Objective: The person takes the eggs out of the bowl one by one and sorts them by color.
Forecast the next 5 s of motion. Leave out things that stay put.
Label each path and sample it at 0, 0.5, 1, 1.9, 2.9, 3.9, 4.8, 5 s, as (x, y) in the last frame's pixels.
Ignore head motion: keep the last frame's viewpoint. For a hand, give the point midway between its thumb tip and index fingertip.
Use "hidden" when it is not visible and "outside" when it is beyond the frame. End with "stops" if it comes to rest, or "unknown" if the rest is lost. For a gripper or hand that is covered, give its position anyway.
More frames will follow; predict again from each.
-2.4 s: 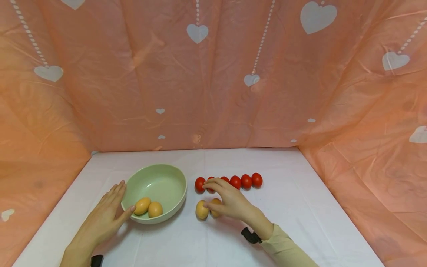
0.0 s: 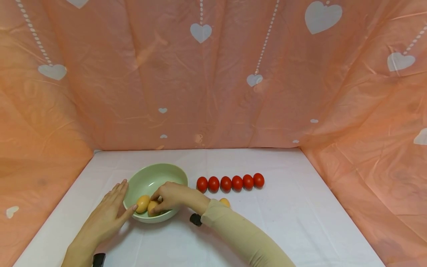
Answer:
yellow egg: (154, 208) (155, 206) (156, 199) (175, 184) (220, 183) (237, 200) (237, 204) (237, 204)
right hand: (147, 208) (148, 207) (150, 199) (172, 185) (217, 183) (234, 200) (232, 205) (232, 204)

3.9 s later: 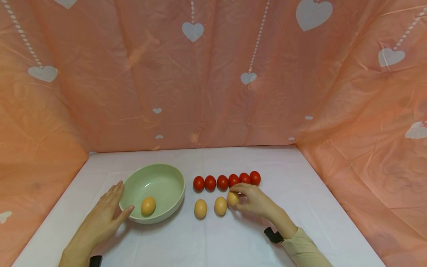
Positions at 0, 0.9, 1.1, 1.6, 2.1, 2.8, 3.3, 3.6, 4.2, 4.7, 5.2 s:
yellow egg: (148, 206) (148, 206) (148, 206) (148, 206) (148, 206) (148, 206) (148, 206) (148, 206) (139, 205) (141, 204) (143, 199)
right hand: (230, 199) (228, 204) (228, 202) (214, 191) (190, 189) (163, 195) (151, 198) (144, 200) (137, 206) (139, 205) (143, 199)

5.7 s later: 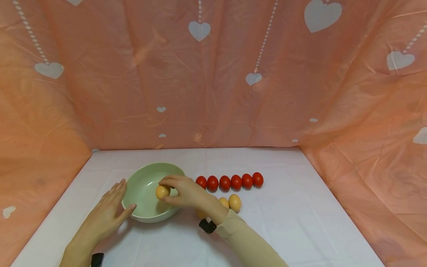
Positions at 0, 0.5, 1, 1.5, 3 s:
yellow egg: (163, 192) (182, 186) (203, 184) (224, 184) (247, 201)
right hand: (159, 191) (178, 186) (201, 183) (222, 184) (244, 202)

